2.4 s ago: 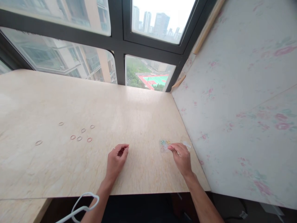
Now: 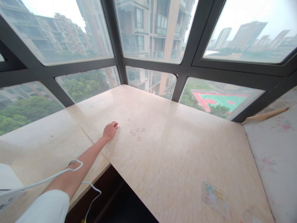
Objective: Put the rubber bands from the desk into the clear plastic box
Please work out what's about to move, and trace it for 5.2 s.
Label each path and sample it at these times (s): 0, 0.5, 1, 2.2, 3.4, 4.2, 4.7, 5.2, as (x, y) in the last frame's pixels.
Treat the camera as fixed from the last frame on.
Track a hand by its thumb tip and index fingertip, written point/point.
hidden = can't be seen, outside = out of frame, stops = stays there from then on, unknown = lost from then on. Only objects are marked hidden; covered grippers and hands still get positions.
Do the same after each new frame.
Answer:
red rubber band: (117, 127) (121, 127) (144, 132) (212, 190) hidden hidden hidden hidden
left hand: (117, 127)/(118, 126) (120, 126)/(122, 125) (144, 130)/(141, 128) (215, 187)/(210, 190) (181, 168)/(182, 170) (175, 170)/(172, 175) unknown

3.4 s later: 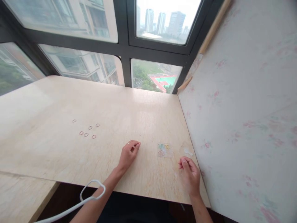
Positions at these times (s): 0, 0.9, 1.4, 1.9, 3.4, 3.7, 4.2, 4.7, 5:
red rubber band: (74, 121) (74, 121) (75, 123) (74, 125) (166, 152) (164, 151) hidden hidden hidden
left hand: (139, 144)/(140, 146) (134, 149)/(133, 154) unknown
right hand: (183, 160)/(180, 161) (73, 127)/(71, 126) (75, 123)/(76, 124) (75, 123)/(73, 125) (169, 151)/(166, 149) (167, 150)/(162, 148) (175, 153)/(171, 149) (184, 166)/(183, 162) (183, 164)/(183, 161)

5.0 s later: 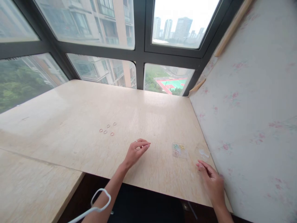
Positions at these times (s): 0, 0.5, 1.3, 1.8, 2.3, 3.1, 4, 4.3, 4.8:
red rubber band: (105, 132) (106, 133) (108, 133) (107, 133) (109, 131) (105, 133) (185, 148) hidden hidden
left hand: (148, 144)/(150, 144) (112, 134)/(110, 132) (107, 132)/(109, 133) (105, 132)/(107, 130) (106, 130)/(107, 132) (106, 127)/(102, 129) (183, 147)/(187, 149) (181, 146)/(185, 146) (151, 147)/(152, 147)

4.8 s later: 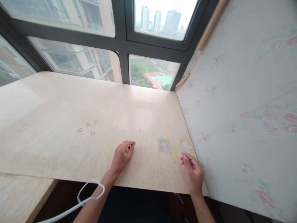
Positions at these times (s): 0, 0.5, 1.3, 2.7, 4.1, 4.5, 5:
red rubber band: (93, 133) (93, 133) (94, 135) (169, 146) hidden hidden hidden
left hand: (134, 145)/(136, 144) (129, 148)/(131, 151) (128, 150)/(128, 153) (131, 145)/(133, 145) (127, 145)/(130, 145) (81, 132)/(81, 129) (79, 131)/(81, 131)
right hand: (184, 156)/(181, 153) (97, 136)/(95, 132) (95, 134)/(96, 135) (171, 145)/(169, 145) (174, 157)/(172, 154) (174, 158)/(172, 156) (171, 160)/(169, 157)

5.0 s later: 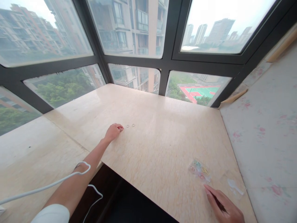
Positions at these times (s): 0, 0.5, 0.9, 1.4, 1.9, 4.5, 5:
red rubber band: (123, 129) (126, 128) (171, 145) (205, 173) hidden hidden hidden
left hand: (122, 129)/(123, 129) (126, 128)/(126, 130) (171, 145)/(169, 147) (201, 170)/(204, 175) (200, 170)/(204, 163) unknown
right hand: (208, 194)/(205, 189) (210, 194)/(207, 189) (214, 192)/(208, 187) (216, 192)/(209, 187) (216, 192)/(209, 187) (132, 125)/(134, 125) (134, 125)/(135, 127)

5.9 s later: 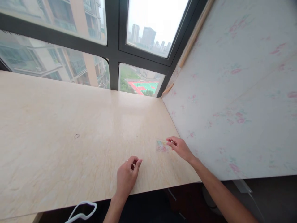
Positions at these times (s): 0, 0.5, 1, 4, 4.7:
dark rubber band: (77, 136) (77, 136) (77, 136) (88, 129) (139, 129)
left hand: (141, 160)/(139, 164) (140, 161)/(138, 167) (140, 161)/(137, 167) (90, 129)/(88, 130) (140, 129)/(138, 129)
right hand: (167, 142)/(166, 141) (166, 149)/(164, 144) (166, 152)/(165, 146) unknown

